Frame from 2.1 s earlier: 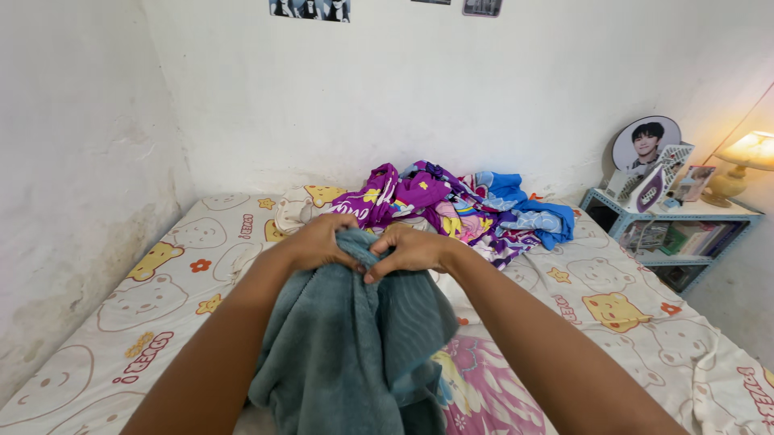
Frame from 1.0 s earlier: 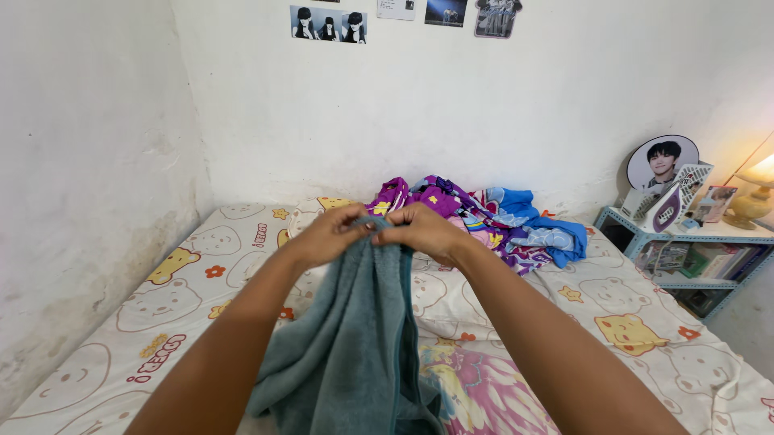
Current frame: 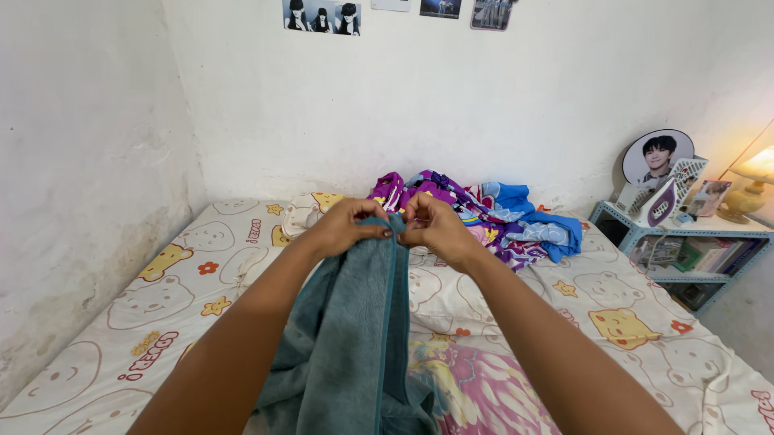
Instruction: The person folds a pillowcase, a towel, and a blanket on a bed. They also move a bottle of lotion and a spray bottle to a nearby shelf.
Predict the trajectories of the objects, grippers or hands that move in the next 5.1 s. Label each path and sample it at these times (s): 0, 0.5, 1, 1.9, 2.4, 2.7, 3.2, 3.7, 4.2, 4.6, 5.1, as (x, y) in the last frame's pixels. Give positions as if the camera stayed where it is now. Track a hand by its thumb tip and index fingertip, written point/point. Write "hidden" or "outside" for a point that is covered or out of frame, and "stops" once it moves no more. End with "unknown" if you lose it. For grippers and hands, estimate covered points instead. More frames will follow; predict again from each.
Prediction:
teal towel: (348, 336) (331, 310) (352, 308) (338, 282) (369, 307) (374, 314) (352, 291) (334, 295) (350, 320) (350, 311) (348, 318)
left hand: (389, 235)/(387, 230) (356, 160)/(353, 161) (382, 192)/(372, 154) (250, 107)/(238, 105) (383, 225)/(377, 207) (382, 239)/(394, 209) (310, 176)/(309, 167) (265, 202)/(256, 176) (371, 258)/(368, 238) (356, 235)/(360, 211) (268, 208)/(230, 195)
right hand: (401, 241)/(408, 221) (355, 299)/(372, 300) (389, 179)/(385, 194) (413, 236)/(427, 250) (377, 194)/(377, 189) (378, 227)/(382, 221) (412, 270)/(417, 264) (416, 251)/(423, 248) (397, 256)/(421, 243) (408, 246)/(413, 244) (443, 196)/(444, 192)

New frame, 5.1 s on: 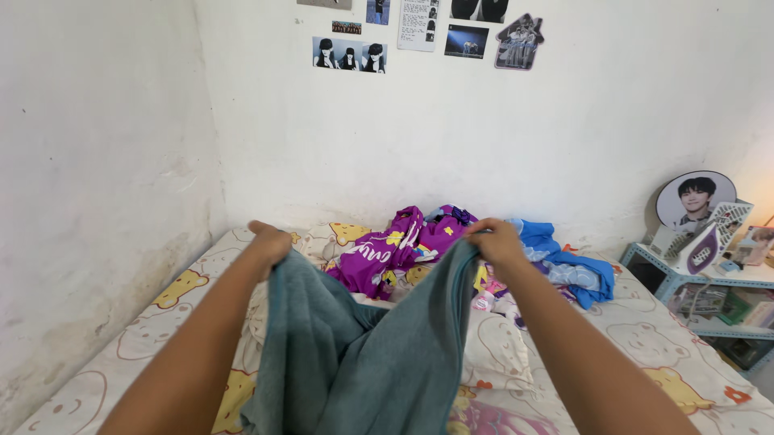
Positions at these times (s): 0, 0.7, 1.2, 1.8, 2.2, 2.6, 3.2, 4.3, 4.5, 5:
teal towel: (363, 360) (389, 339) (447, 299) (401, 207) (355, 172) (348, 195) (360, 169) (372, 384) (380, 414) (387, 421)
left hand: (289, 241)/(253, 227) (402, 274)/(407, 255) (426, 291)/(429, 273) (287, 125)/(290, 85) (226, 53)/outside (187, 63)/(163, 38) (197, 17)/(185, 6) (305, 312)/(285, 283) (346, 387)/(333, 371) (330, 372)/(305, 387)
right hand: (465, 237)/(466, 232) (432, 237)/(425, 233) (505, 137)/(503, 138) (572, 96)/(567, 71) (556, 63)/(560, 35) (542, 41)/(528, 50) (557, 41)/(549, 24) (445, 303)/(453, 285) (412, 379)/(419, 366) (436, 358)/(451, 365)

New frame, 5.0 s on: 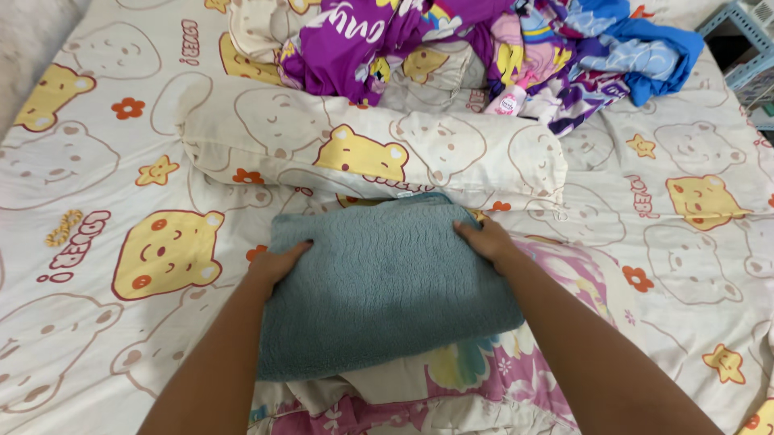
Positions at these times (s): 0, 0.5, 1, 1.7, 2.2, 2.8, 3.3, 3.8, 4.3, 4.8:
teal towel: (387, 288) (373, 282) (202, 342) outside outside outside stops
pink and white princess pillow: (466, 369) (466, 369) (466, 369) (466, 369) (466, 369) (466, 369) (466, 369) (466, 369) (428, 325) (439, 337)
left hand: (309, 243)/(281, 255) (270, 235)/(268, 255) outside unknown
right hand: (454, 225)/(472, 229) (453, 209)/(448, 219) (253, 232)/(270, 228) outside unknown

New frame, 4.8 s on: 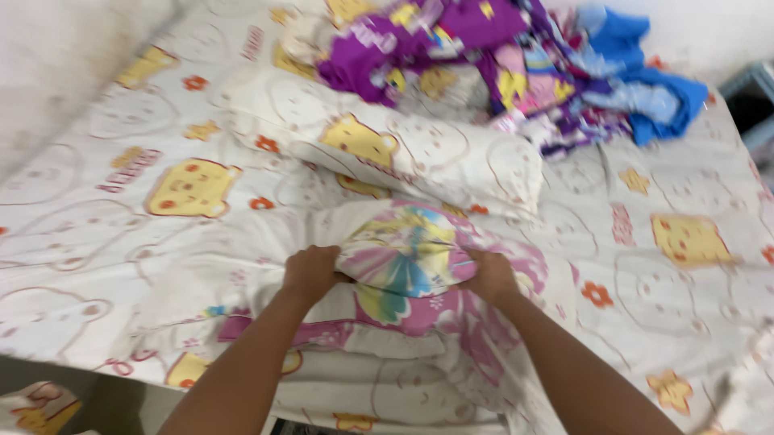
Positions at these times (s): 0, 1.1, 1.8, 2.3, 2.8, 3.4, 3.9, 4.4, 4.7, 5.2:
white bear-print bolster: (381, 143) (381, 143) (381, 143) (381, 143) (381, 143) (381, 143) (381, 143) (381, 143) (381, 143) (373, 160)
right hand: (454, 291)/(464, 248) outside outside outside outside outside (261, 195)/(280, 136) (390, 177)/(407, 134) (381, 194)/(400, 146) (393, 195)/(396, 177)

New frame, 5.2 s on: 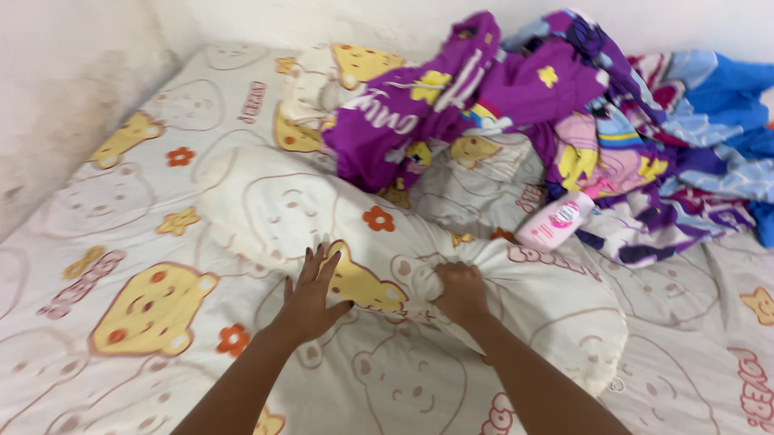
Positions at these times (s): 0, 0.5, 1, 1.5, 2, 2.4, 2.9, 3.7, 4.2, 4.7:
white bear-print bolster: (405, 268) (374, 319) hidden hidden hidden hidden hidden hidden hidden hidden
pink lotion pump bottle: (558, 220) (558, 220) (558, 220) (558, 220) (558, 220) (558, 220) (558, 220) (558, 220) (558, 220) (555, 236)
left hand: (348, 308)/(336, 253) (199, 355)/(127, 234) unknown
right hand: (431, 299)/(435, 276) (276, 262)/(256, 220) unknown

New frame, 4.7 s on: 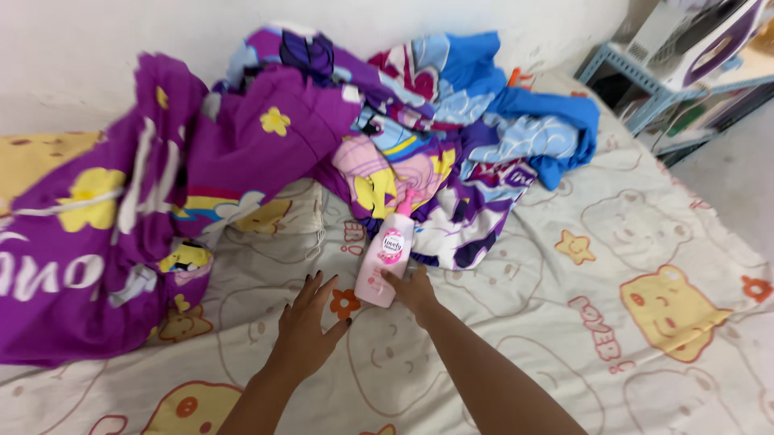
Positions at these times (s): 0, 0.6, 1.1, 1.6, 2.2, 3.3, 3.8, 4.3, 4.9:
pink lotion pump bottle: (387, 256) (392, 276) (402, 355) hidden hidden outside outside outside (751, 45)
left hand: (346, 324)/(335, 278) (331, 335)/(319, 287) outside/(332, 352) unknown
right hand: (384, 274)/(410, 268) (384, 291)/(405, 279) (391, 416)/(419, 324) unknown

